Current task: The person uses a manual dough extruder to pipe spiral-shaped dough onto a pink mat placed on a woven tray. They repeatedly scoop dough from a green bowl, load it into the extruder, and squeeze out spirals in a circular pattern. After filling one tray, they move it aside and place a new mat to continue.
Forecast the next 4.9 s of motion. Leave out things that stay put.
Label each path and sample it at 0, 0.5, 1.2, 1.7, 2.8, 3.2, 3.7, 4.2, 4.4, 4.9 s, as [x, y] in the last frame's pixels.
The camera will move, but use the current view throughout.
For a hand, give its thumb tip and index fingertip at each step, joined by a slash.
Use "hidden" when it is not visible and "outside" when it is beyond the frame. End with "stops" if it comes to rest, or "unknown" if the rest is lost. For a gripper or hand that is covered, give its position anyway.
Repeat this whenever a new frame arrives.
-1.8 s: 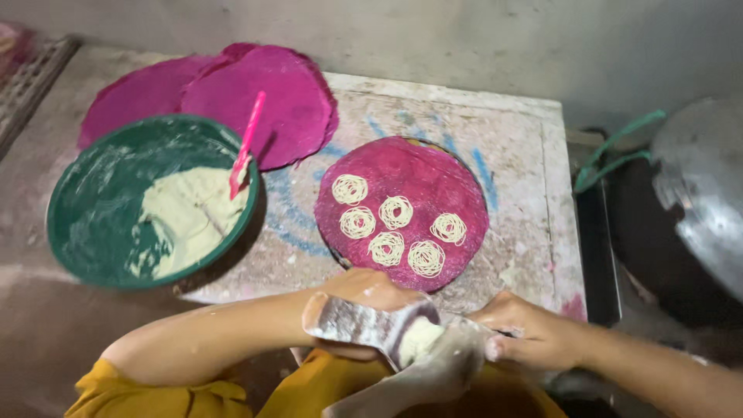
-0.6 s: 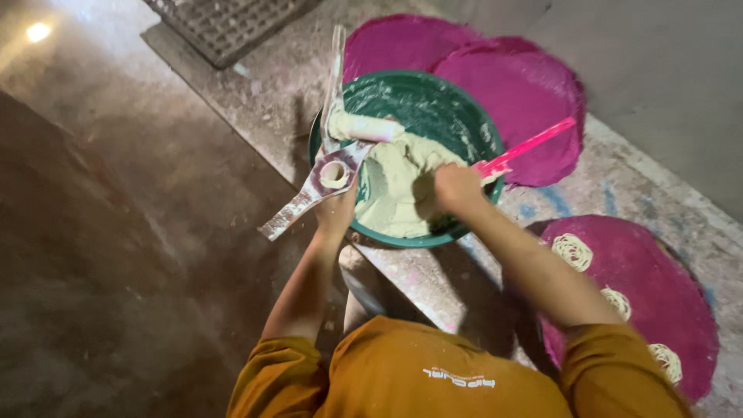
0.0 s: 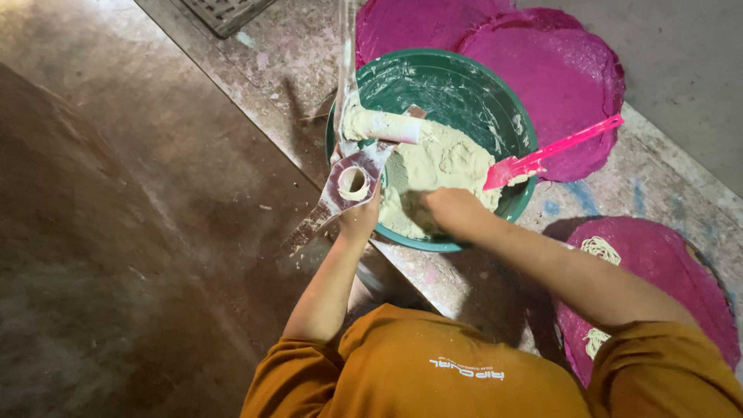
wooden dough extruder: [354, 163] [374, 158] [497, 216] [519, 207] [457, 170] [660, 375] outside outside outside [696, 382]
dough-covered knife: [418, 197] [469, 203] [573, 256] [543, 236] [493, 193] stops
pink mat with dough spirals: [648, 300] [648, 300] [648, 300] [648, 300] [648, 300] [648, 300] [648, 300] [614, 315] [610, 314] [600, 310]
round woven bamboo tray: [646, 302] [646, 302] [646, 302] [646, 302] [646, 302] [646, 302] [646, 302] [594, 305] [593, 305] [588, 304]
left hand: [377, 177]/[370, 170] [386, 161]/[373, 132] [508, 237]/[504, 210] [527, 233]/[502, 171] [438, 238]/[450, 225] [596, 382]/[599, 350] outside [652, 230]/[650, 219] [625, 223]/[626, 228] [518, 289]/[503, 266]
right hand: [431, 220]/[434, 214] [521, 223]/[503, 215] [642, 324]/[637, 290] [573, 286]/[576, 258] [610, 225]/[657, 124] outside outside outside outside outside/[657, 417]

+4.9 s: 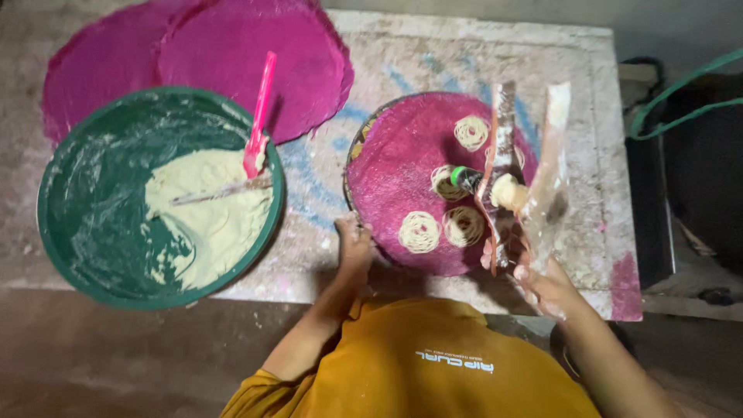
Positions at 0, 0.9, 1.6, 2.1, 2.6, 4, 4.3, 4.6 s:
wooden dough extruder: [509, 193] [507, 175] [544, 195] [432, 208] [418, 174] [452, 149] [439, 177] [443, 133]
left hand: [368, 222]/[349, 211] [389, 217]/[385, 212] [394, 235]/[371, 212] [326, 153]/[377, 115] [332, 130]/[342, 121] [384, 192]/[367, 165] [331, 115]/[383, 88] [352, 70]/[371, 79]
right hand: [524, 267]/[511, 239] [578, 216]/[507, 199] [602, 251]/[517, 231] [493, 213]/[463, 248] [459, 183]/[463, 223] [488, 168]/[474, 183] [489, 180]/[470, 214] [482, 146]/[488, 182]

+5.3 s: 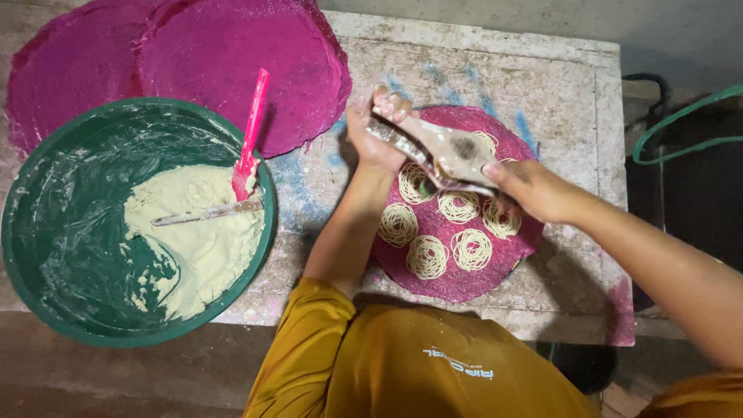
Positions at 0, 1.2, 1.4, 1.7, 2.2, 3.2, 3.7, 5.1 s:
wooden dough extruder: [453, 157] [470, 147] [482, 134] [463, 128] [470, 122] [497, 98] [415, 111] [459, 77]
left hand: [360, 94]/[377, 103] [389, 93]/[417, 86] [389, 54]/[414, 76] [375, 58]/[397, 77] [380, 57]/[403, 72] [408, 133]/[402, 123] [329, 49]/[343, 71] [388, 114]/[381, 100]
right hand: [490, 167]/[495, 200] [512, 160]/[498, 192] [520, 140]/[515, 177] [496, 136]/[496, 170] [504, 132]/[506, 165] [527, 113]/[516, 134] [450, 118]/[452, 122] [486, 96]/[475, 111]

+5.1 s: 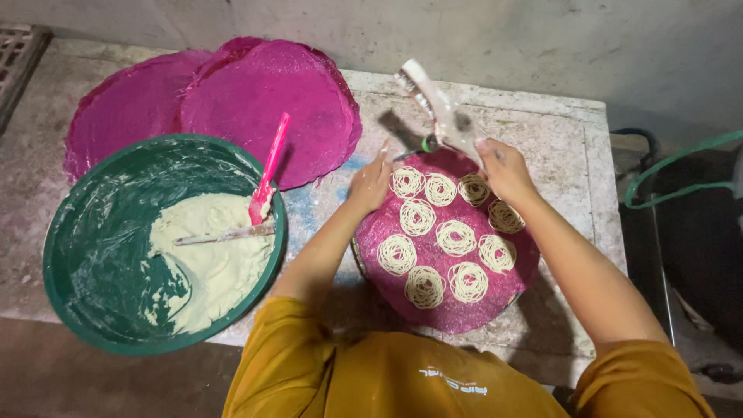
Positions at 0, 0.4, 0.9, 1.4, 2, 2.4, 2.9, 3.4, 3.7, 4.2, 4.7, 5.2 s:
wooden dough extruder: [455, 125] [555, 230] [571, 334] [555, 360] hidden hidden hidden hidden [586, 343] [586, 343] [586, 343] [569, 351]
pink mat with dough spirals: [448, 239] [448, 240] [447, 245] [447, 244] [445, 245] [446, 242] [443, 237] [443, 238] [507, 196] [558, 151] [545, 158] [545, 158]
left hand: [392, 156]/[388, 144] [354, 215]/[352, 202] [361, 240]/[356, 217] [365, 232]/[355, 217] [368, 222]/[353, 212] [375, 220]/[361, 208] [371, 209]/[362, 204] [375, 209]/[368, 201] [437, 162]/[433, 153] [504, 128]/[487, 110] [343, 150]/[317, 117] [317, 153]/[312, 153]
right hand: [479, 142]/[471, 155] [577, 255]/[555, 258] [564, 361]/[589, 371] [555, 380]/[585, 383] [534, 227]/[541, 227] [530, 226]/[542, 225] [528, 222]/[535, 223] [527, 220]/[534, 220] [615, 160]/[627, 159] [660, 104]/[698, 93] [545, 269]/[556, 253] [558, 345]/[583, 335]

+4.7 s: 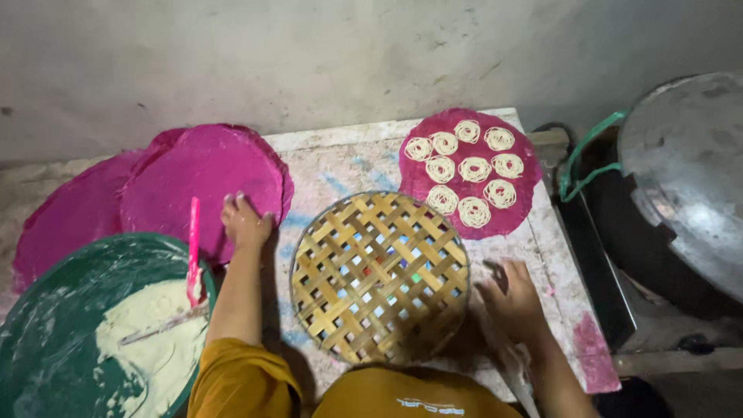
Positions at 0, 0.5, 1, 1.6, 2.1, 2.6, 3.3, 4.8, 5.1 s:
wooden dough extruder: [502, 343] [506, 367] [502, 371] [506, 375] [509, 368] [516, 378] outside outside outside
dough-covered knife: [164, 326] [164, 326] [164, 326] [164, 326] [164, 326] [164, 326] [164, 326] [146, 318] [138, 333]
round magenta mat: [202, 192] [202, 191] [256, 198] [379, 262] [384, 268] stops
round magenta mat: hidden hidden [188, 222] [292, 221] [297, 209] [188, 161] [218, 226] stops
left hand: [274, 210]/[242, 186] [250, 218]/[246, 220] [295, 210]/[293, 197] [434, 332]/[435, 312] [264, 253]/[260, 244] [84, 123]/[77, 111] outside [85, 405]/[55, 412] [85, 411]/outside
right hand: [484, 282]/[492, 263] [517, 356]/[541, 339] [501, 379]/[531, 353] [504, 387]/[537, 354] [517, 390]/[549, 372] [517, 387]/[561, 381] outside [184, 323]/[166, 311] [170, 343]/[169, 339]

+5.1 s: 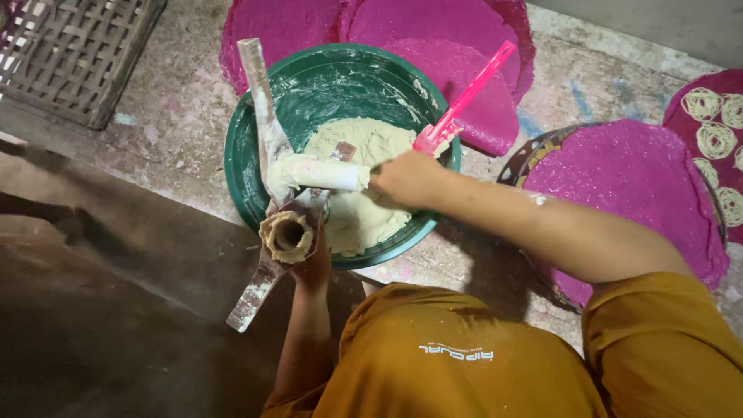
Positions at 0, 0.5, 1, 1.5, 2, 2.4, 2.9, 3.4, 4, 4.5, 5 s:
wooden dough extruder: [293, 207] [297, 203] [386, 162] [557, 190] [572, 155] [593, 151] [587, 186] [503, 184] [478, 195] [417, 166] [402, 160]
dough-covered knife: [360, 163] [373, 231] [512, 209] [605, 232] [604, 209] [605, 202] [629, 223] [610, 245] [534, 241] [490, 193] [445, 188]
left hand: [319, 213]/[297, 212] [319, 212]/[305, 208] [398, 179]/[393, 154] [545, 206]/[553, 187] [571, 172]/[551, 129] [580, 173]/[602, 116] [571, 216]/[584, 159] [497, 202]/[512, 165] [471, 221]/[486, 169] [432, 183]/[423, 139] [421, 180]/[377, 121]
right hand: [384, 187]/[380, 183] [420, 233]/[384, 225] [581, 234]/[560, 202] [626, 246]/[624, 239] [602, 243]/[612, 210] [604, 231]/[609, 206] [628, 233]/[639, 232] [703, 258]/[670, 236] [573, 261]/[560, 238] [517, 226]/[508, 193] [467, 204]/[458, 172]

